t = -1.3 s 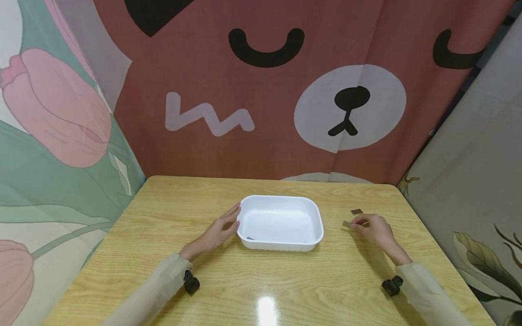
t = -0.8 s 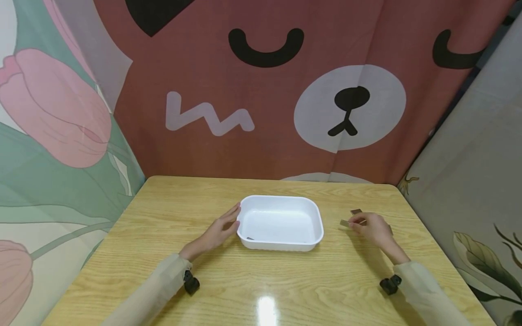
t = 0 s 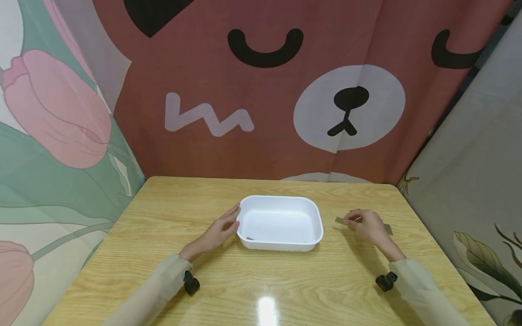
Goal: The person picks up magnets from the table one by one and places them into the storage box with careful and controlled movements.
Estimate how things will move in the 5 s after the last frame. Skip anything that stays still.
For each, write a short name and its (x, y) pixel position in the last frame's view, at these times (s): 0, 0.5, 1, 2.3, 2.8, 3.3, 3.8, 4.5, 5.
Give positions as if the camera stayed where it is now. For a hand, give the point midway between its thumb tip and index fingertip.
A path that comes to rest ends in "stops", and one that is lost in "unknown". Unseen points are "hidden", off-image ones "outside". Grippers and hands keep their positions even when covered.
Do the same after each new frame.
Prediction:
small flat gray magnet: (341, 221) (338, 219) (334, 217) (329, 211) (326, 208) (324, 205) (321, 204) (313, 203) (311, 203)
right hand: (347, 221) (344, 218) (340, 216) (335, 211) (333, 208) (331, 205) (328, 204) (320, 203) (318, 203)

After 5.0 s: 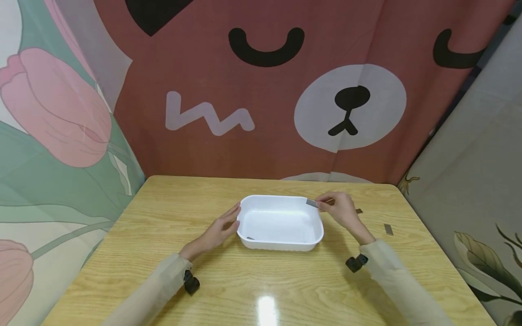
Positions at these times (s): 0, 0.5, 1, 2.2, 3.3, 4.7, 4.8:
small flat gray magnet: (312, 203) (310, 205) (308, 206) (302, 207) (299, 209) stops
right hand: (319, 203) (316, 204) (314, 205) (306, 207) (303, 209) (299, 209) (298, 209)

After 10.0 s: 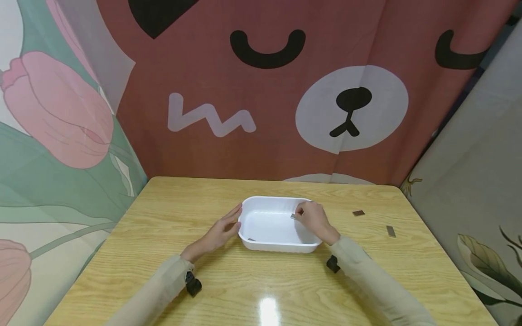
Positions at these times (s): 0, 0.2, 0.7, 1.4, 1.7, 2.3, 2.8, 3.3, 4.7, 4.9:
right hand: (297, 216) (297, 215) (300, 212) (301, 211) (302, 211) (304, 209) (306, 209) (308, 210) (314, 208) (315, 208)

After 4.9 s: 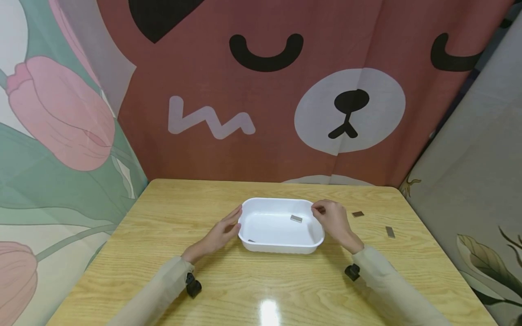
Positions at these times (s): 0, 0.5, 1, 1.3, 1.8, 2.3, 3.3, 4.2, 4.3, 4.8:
right hand: (314, 208) (316, 208) (318, 208) (320, 209) (324, 210) (330, 211) (341, 211) (354, 213) (355, 213) (360, 214)

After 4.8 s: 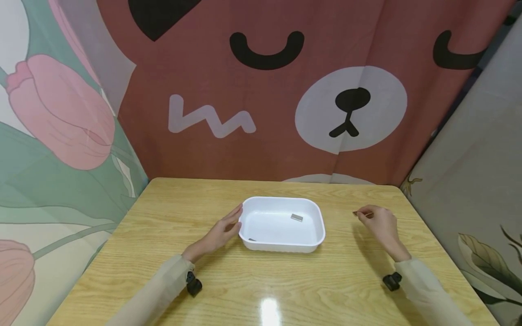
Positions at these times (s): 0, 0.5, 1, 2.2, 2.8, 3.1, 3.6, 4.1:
right hand: (361, 213) (364, 215) (367, 219) (384, 223) (391, 227) (394, 230) (396, 239) (395, 240)

